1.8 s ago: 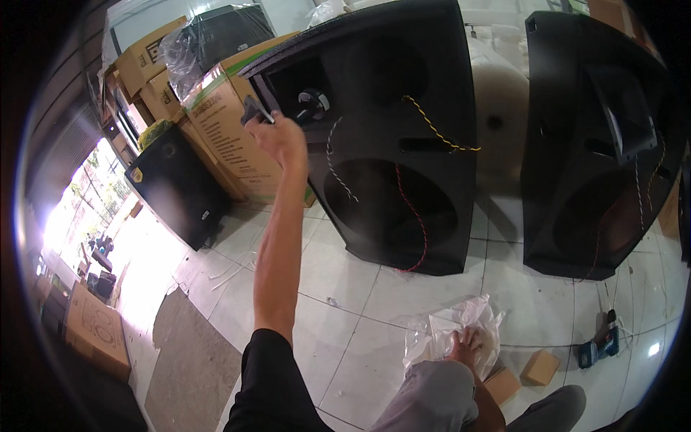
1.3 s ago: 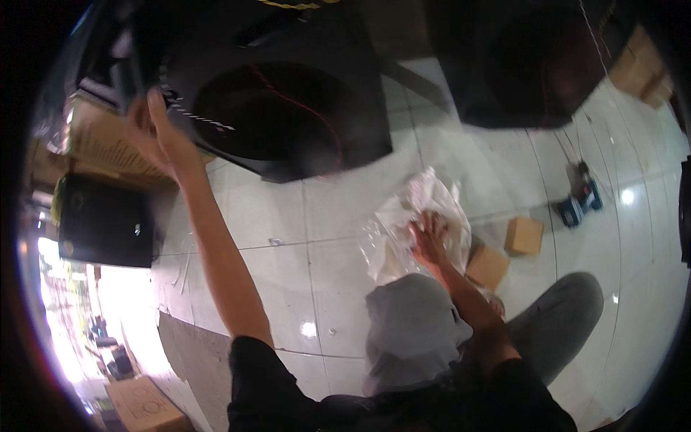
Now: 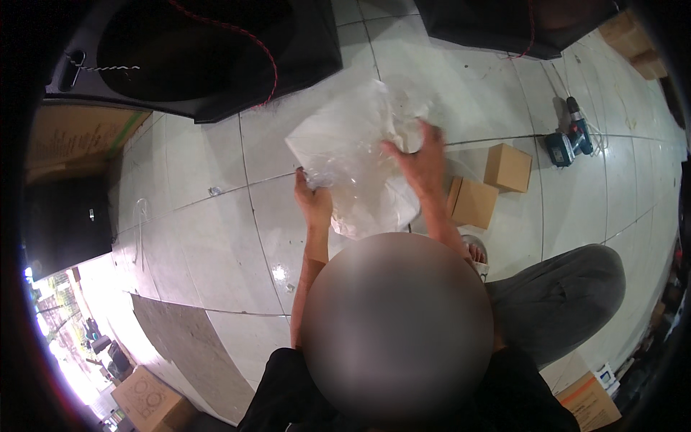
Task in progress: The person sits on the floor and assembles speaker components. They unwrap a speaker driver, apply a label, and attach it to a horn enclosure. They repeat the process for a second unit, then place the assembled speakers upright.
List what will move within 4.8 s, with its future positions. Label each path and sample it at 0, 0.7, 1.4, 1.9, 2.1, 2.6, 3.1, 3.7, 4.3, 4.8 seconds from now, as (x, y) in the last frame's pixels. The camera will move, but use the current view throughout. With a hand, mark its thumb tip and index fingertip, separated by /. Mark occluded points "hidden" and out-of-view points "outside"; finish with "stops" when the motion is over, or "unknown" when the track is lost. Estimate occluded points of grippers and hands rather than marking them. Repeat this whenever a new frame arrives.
clear plastic bag: (356, 173) (361, 175) (295, 190) (295, 190) (295, 190) (297, 187) (302, 183) (333, 150) (368, 126) (368, 135)
white wrapping sheet: (356, 146) (377, 143) (375, 180) (378, 192) (392, 188) (429, 165) (401, 187) (382, 203) (382, 155) (365, 136)
left hand: (322, 180)/(316, 166) (364, 192)/(361, 174) (331, 161)/(362, 151) (365, 182)/(366, 168) (371, 183)/(366, 171) (353, 214)/(338, 198) (348, 184)/(348, 177) (366, 206)/(371, 196) (374, 202)/(378, 194) (403, 203)/(406, 199)
right hand: (385, 152)/(417, 124) (374, 178)/(410, 139) (397, 168)/(393, 162) (394, 164)/(391, 147) (397, 158)/(384, 165) (425, 146)/(423, 141) (421, 169)/(404, 164) (370, 172)/(365, 169) (405, 143)/(390, 139) (371, 156)/(371, 141)

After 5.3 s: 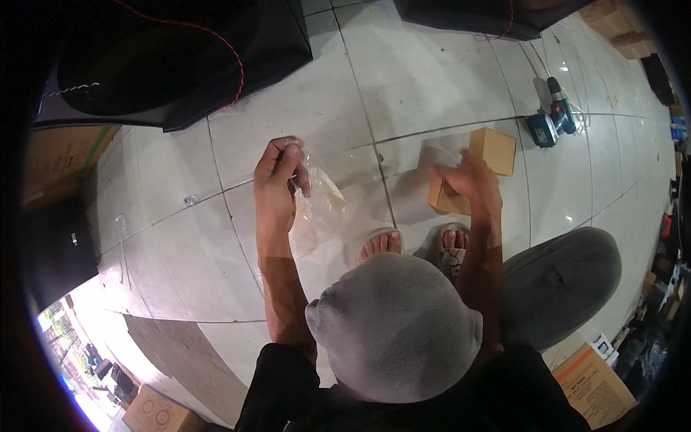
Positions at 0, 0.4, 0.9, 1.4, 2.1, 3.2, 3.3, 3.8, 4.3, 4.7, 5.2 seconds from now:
clear plastic bag: (318, 200) (315, 199) (298, 146) (329, 141) (327, 119) (289, 126) (287, 126) (312, 134) (317, 129) (355, 172) (413, 155)
white wrapping sheet: (318, 211) (313, 208) (301, 145) (334, 134) (320, 114) (287, 121) (286, 120) (303, 116) (350, 155) (390, 191) hidden
small brown cardboard box: (449, 191) (405, 154) (375, 152) (334, 179) (340, 156) hidden hidden (312, 157) (307, 149) (342, 201) (414, 188)
small brown cardboard box: (493, 150) (493, 150) (493, 150) (493, 150) (483, 149) (348, 165) (342, 169) (341, 137) (335, 128) (357, 163) (413, 154)
left hand: (293, 145)/(301, 144) (293, 148)/(306, 146) (380, 160)/(386, 148) (410, 174)/(412, 164) (318, 139)/(326, 142) (324, 135)/(325, 133) (321, 135)/(324, 136) (365, 172)/(364, 165) (363, 178)/(362, 172) (343, 137)/(317, 123) (423, 170)/(393, 136)
right hand: (427, 170)/(459, 150) (410, 162)/(431, 132) (398, 133)/(376, 135) (356, 169)/(352, 148) (470, 157)/(508, 145) (354, 192)/(336, 149) (351, 194)/(334, 155) (346, 165)/(370, 124) (357, 151)/(368, 142) (347, 137)/(371, 132) (413, 138)/(438, 133)

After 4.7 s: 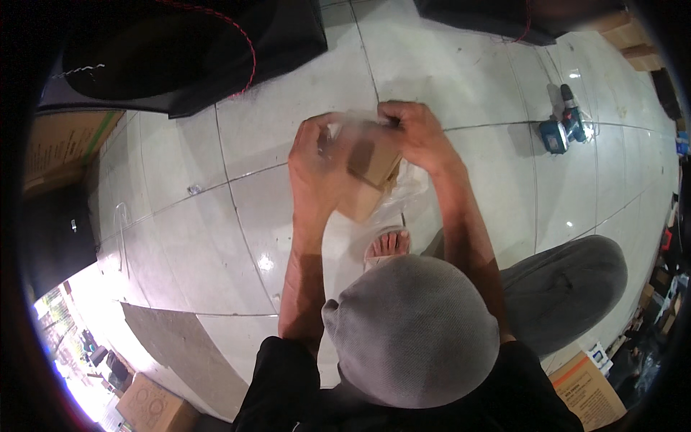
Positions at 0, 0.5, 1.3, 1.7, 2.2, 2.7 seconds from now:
clear plastic bag: (373, 167) (431, 160) (461, 150) (488, 143) (530, 160) (522, 109)
white wrapping sheet: (405, 189) hidden hidden (504, 180) (544, 191) hidden
small brown cardboard box: (360, 198) (430, 192) (457, 185) (459, 164) (506, 194) hidden
small brown cardboard box: (374, 159) (428, 148) (468, 146) (526, 131) (611, 196) (630, 70)
left hand: (361, 131)/(333, 115) (437, 169)/(408, 133) (461, 152)/(441, 126) (469, 111)/(460, 83) (554, 151)/(536, 112) (539, 180)/(537, 146)
right hand: (363, 131)/(387, 127) (429, 137)/(453, 132) (480, 125)/(484, 129) (538, 103)/(533, 103) (548, 96)/(534, 98) (543, 148)/(524, 129)

